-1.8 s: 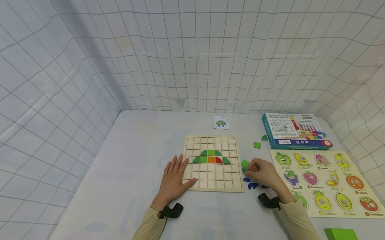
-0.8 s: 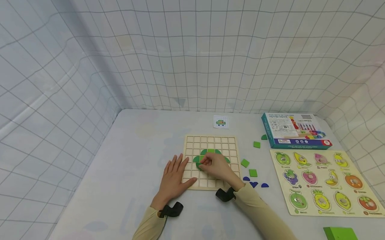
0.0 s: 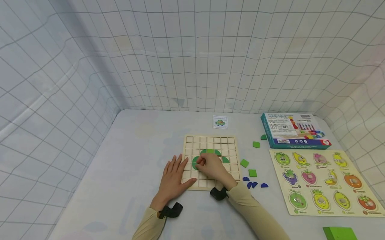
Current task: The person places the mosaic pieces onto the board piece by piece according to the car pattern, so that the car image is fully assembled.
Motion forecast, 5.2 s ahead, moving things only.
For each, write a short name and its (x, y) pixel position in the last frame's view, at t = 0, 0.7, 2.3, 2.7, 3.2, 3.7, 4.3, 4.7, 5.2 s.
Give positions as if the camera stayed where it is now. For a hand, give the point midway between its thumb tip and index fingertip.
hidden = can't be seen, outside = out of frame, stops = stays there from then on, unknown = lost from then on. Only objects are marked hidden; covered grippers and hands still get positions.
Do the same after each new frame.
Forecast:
light green square tile: (244, 163) (244, 163) (244, 163) (245, 162) (245, 163) (242, 162) (233, 162) (226, 162) (214, 168)
right hand: (190, 165) (190, 167) (239, 164) (239, 163) (240, 163) (235, 162) (225, 163) (220, 163) (208, 167)

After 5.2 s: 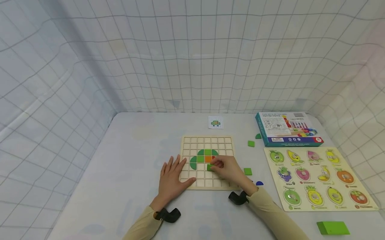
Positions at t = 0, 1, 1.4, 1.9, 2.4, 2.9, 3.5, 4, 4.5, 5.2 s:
light green square tile: (210, 167) (200, 165) stops
light green square tile: (248, 171) (248, 171) (248, 171) (248, 171) (248, 171) (248, 171) (248, 171) (248, 171) (248, 172) (234, 161)
right hand: (204, 167) (195, 164) (195, 164) (195, 165) (197, 168) (218, 168) (240, 169) (241, 172) (242, 173) (226, 162)

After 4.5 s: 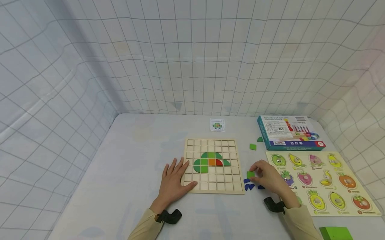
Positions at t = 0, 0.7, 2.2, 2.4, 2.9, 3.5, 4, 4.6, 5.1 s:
light green square tile: (250, 175) (236, 164) (212, 169) stops
right hand: (244, 176) (228, 165) (207, 169) (207, 169) (209, 170) (229, 155) (242, 148) (243, 150) (242, 152)

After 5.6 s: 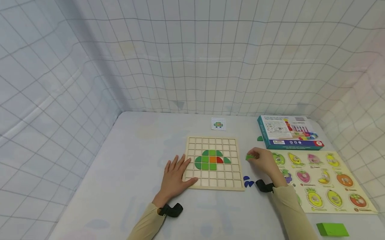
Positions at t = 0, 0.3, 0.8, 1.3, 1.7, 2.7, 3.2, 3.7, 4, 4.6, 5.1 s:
light green square tile: (250, 157) (239, 160) (223, 167) stops
right hand: (241, 157) (231, 161) (217, 167) (215, 166) (215, 166) (215, 165) (222, 162) (245, 143) (246, 141) (246, 140) (245, 138)

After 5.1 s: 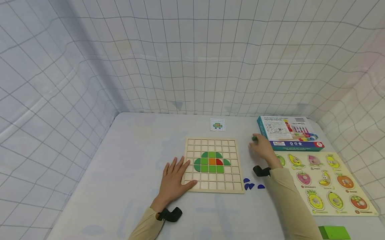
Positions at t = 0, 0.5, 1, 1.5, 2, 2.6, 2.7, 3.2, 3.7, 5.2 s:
dark green quarter-circle tile: (255, 139) (253, 139) (250, 144) (249, 148) (251, 149) (247, 150) (244, 152) (230, 168) (227, 169) (226, 169)
right hand: (245, 139) (244, 139) (243, 145) (244, 149) (245, 150) (238, 152) (235, 154) (225, 167) (223, 168) (221, 168)

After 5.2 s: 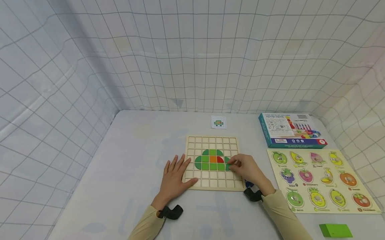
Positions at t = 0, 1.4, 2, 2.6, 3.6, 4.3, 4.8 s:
right hand: (222, 166) (241, 166) (242, 177) (241, 177) (241, 177) (241, 178) (241, 174)

